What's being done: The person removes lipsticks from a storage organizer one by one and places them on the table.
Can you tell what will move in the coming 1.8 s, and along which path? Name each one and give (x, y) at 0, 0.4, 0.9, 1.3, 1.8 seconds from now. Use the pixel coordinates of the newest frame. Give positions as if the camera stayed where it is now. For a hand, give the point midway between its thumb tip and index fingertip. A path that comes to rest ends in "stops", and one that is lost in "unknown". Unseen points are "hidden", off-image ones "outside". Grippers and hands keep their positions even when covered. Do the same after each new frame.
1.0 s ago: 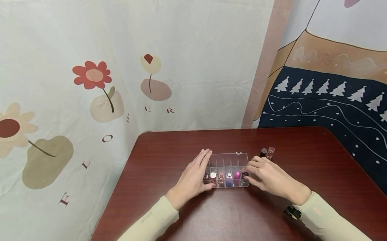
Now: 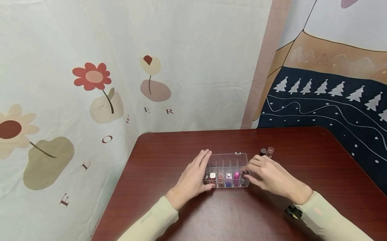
clear-cased brown lipstick: (245, 176) (245, 175) (245, 172) (246, 170) (248, 166)
right hand: (240, 174) (239, 172) (240, 169) (241, 166) (244, 161)

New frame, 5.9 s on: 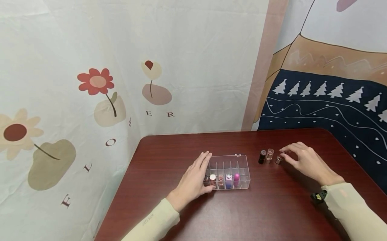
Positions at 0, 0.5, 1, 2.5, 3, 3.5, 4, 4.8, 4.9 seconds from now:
right hand: (277, 155) (275, 154) (275, 153) (272, 155) (264, 157) (255, 161) (246, 165) (234, 174) (234, 175)

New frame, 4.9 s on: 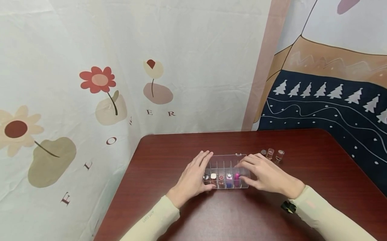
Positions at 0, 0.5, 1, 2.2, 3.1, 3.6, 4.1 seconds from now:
bright pink lipstick: (237, 179) (237, 179) (238, 179) (239, 178) (242, 172) (249, 169) (262, 162)
right hand: (234, 174) (233, 176) (233, 177) (235, 177) (238, 170) (247, 168) (260, 159)

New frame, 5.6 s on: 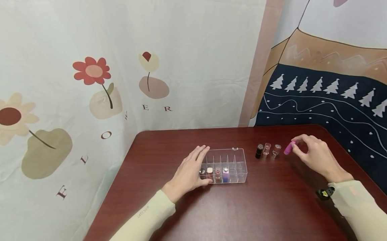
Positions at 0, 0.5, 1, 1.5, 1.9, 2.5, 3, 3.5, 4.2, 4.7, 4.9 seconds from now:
right hand: (289, 145) (284, 147) (283, 147) (283, 146) (282, 145) (274, 148) (261, 153) (247, 158) (226, 169) (220, 172) (219, 172)

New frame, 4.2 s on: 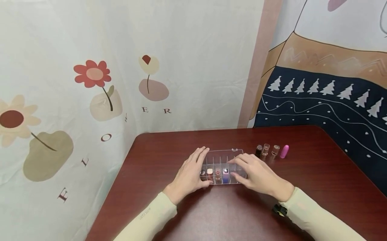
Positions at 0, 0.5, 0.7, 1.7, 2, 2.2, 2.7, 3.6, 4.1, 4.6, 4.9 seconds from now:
pink and blue gradient lipstick: (226, 175) (226, 175) (226, 175) (226, 176) (226, 176) (226, 175) (228, 171) (232, 168) (235, 167) (239, 166) (241, 164)
right hand: (226, 170) (220, 173) (219, 173) (220, 174) (220, 174) (222, 172) (223, 168) (227, 166) (232, 165) (235, 164) (237, 162)

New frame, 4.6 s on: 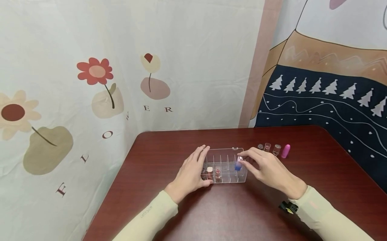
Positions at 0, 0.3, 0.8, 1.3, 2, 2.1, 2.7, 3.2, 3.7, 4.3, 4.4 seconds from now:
pink and blue gradient lipstick: (239, 164) (241, 162) (245, 160) (247, 157) (256, 156) (257, 156) (261, 158) (264, 160) stops
right hand: (235, 162) (237, 160) (242, 158) (245, 155) (254, 154) (255, 154) (258, 155) stops

